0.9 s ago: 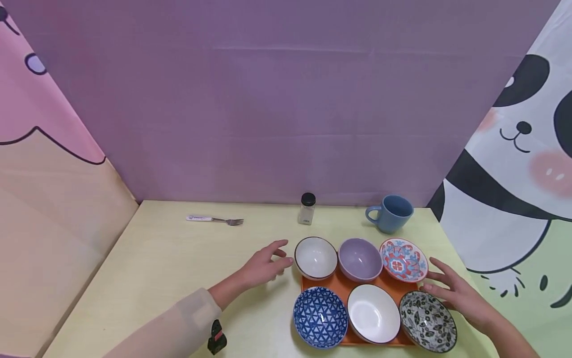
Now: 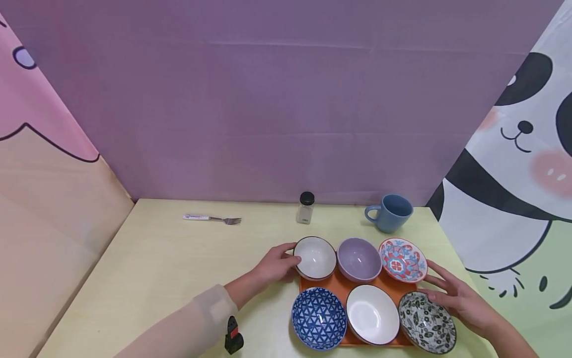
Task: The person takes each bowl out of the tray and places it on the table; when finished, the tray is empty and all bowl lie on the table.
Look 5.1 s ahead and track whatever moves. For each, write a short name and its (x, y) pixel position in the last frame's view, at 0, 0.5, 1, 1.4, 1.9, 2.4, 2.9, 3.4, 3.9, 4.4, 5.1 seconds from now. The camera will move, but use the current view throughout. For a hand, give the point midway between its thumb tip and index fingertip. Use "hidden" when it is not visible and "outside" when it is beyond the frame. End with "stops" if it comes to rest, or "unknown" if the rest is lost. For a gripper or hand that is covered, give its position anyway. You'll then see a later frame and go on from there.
white bowl with dark rim: (315, 258) (313, 258) (301, 251) (277, 252) (254, 253) (245, 252) (253, 259) stops
purple bowl: (359, 260) (359, 260) (351, 260) (343, 261) (332, 261) (324, 261) stops
red and blue floral bowl: (403, 261) (402, 262) (395, 260) (387, 261) (377, 260) (369, 260) stops
left hand: (291, 250) (289, 249) (275, 244) (252, 246) (230, 249) (222, 250) (222, 240) (252, 222) (292, 240) (299, 252) (301, 253)
right hand: (413, 272) (412, 271) (406, 269) (399, 270) (393, 267) (387, 266) (391, 261) (395, 258) (393, 260) (394, 263) (394, 267)

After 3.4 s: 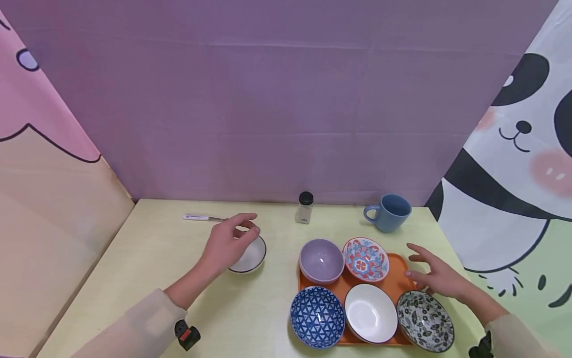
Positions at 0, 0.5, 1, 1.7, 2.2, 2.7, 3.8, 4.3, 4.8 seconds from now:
purple bowl: (322, 261) (322, 261) (322, 261) (321, 261) (323, 262) (323, 263) (312, 252) (281, 238) (240, 237)
left hand: (250, 222) (291, 239) (298, 251) (299, 252) (299, 249) (299, 248) (286, 239) (256, 228) (215, 227)
right hand: (393, 257) (392, 260) (393, 263) (393, 267) stops

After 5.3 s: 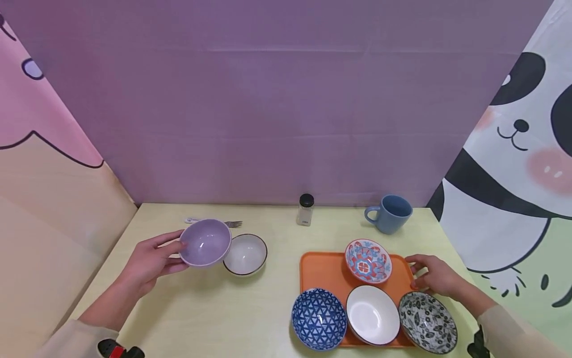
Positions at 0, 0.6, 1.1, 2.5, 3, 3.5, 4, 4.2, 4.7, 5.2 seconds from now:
purple bowl: (205, 243) (188, 257) stops
left hand: (180, 237) (169, 252) (169, 256) (165, 233) (223, 221) (286, 230) (319, 241) (325, 245) (335, 251) (342, 256)

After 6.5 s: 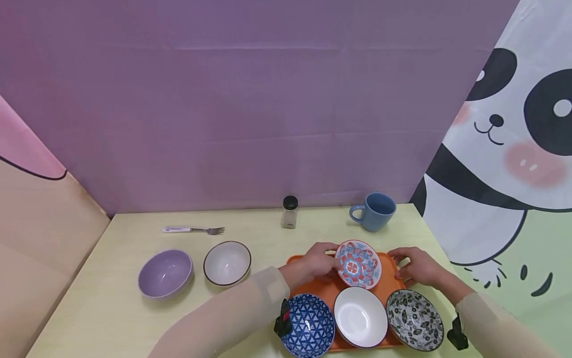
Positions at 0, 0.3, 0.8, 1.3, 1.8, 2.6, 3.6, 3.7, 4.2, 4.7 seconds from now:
red and blue floral bowl: (358, 265) (359, 264) (351, 263) (346, 261) (328, 259) (272, 249) (174, 248) (163, 249) (115, 264) (95, 283)
left hand: (332, 255) (332, 254) (325, 251) (318, 250) (299, 247) (245, 239) (147, 243) (138, 244) (89, 262) (69, 284)

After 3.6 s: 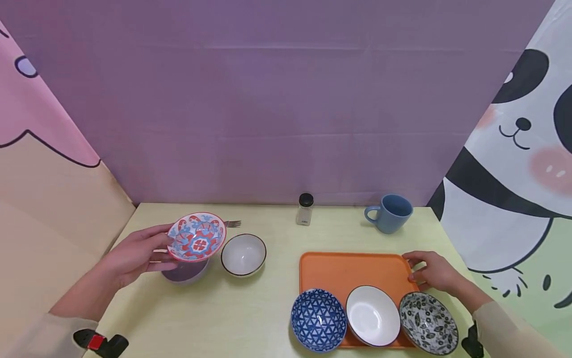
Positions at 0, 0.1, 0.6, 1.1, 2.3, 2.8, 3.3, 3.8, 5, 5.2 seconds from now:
red and blue floral bowl: (196, 237) (186, 237) (144, 247) (126, 264) (124, 273) stops
left hand: (170, 231) (162, 231) (120, 244) (102, 264) (100, 273) (98, 279) (92, 271) (128, 253) (255, 292) (267, 296)

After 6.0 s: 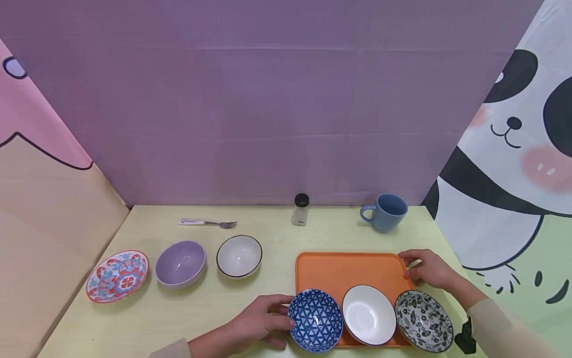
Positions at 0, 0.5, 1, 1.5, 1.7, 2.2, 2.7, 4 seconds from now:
blue triangle-patterned bowl: (316, 320) (315, 320) (316, 323) (314, 320) (307, 318) (277, 312) (256, 312) (239, 318)
left hand: (288, 309) (288, 309) (288, 308) (286, 303) (279, 301) (250, 298) (229, 301) (213, 311)

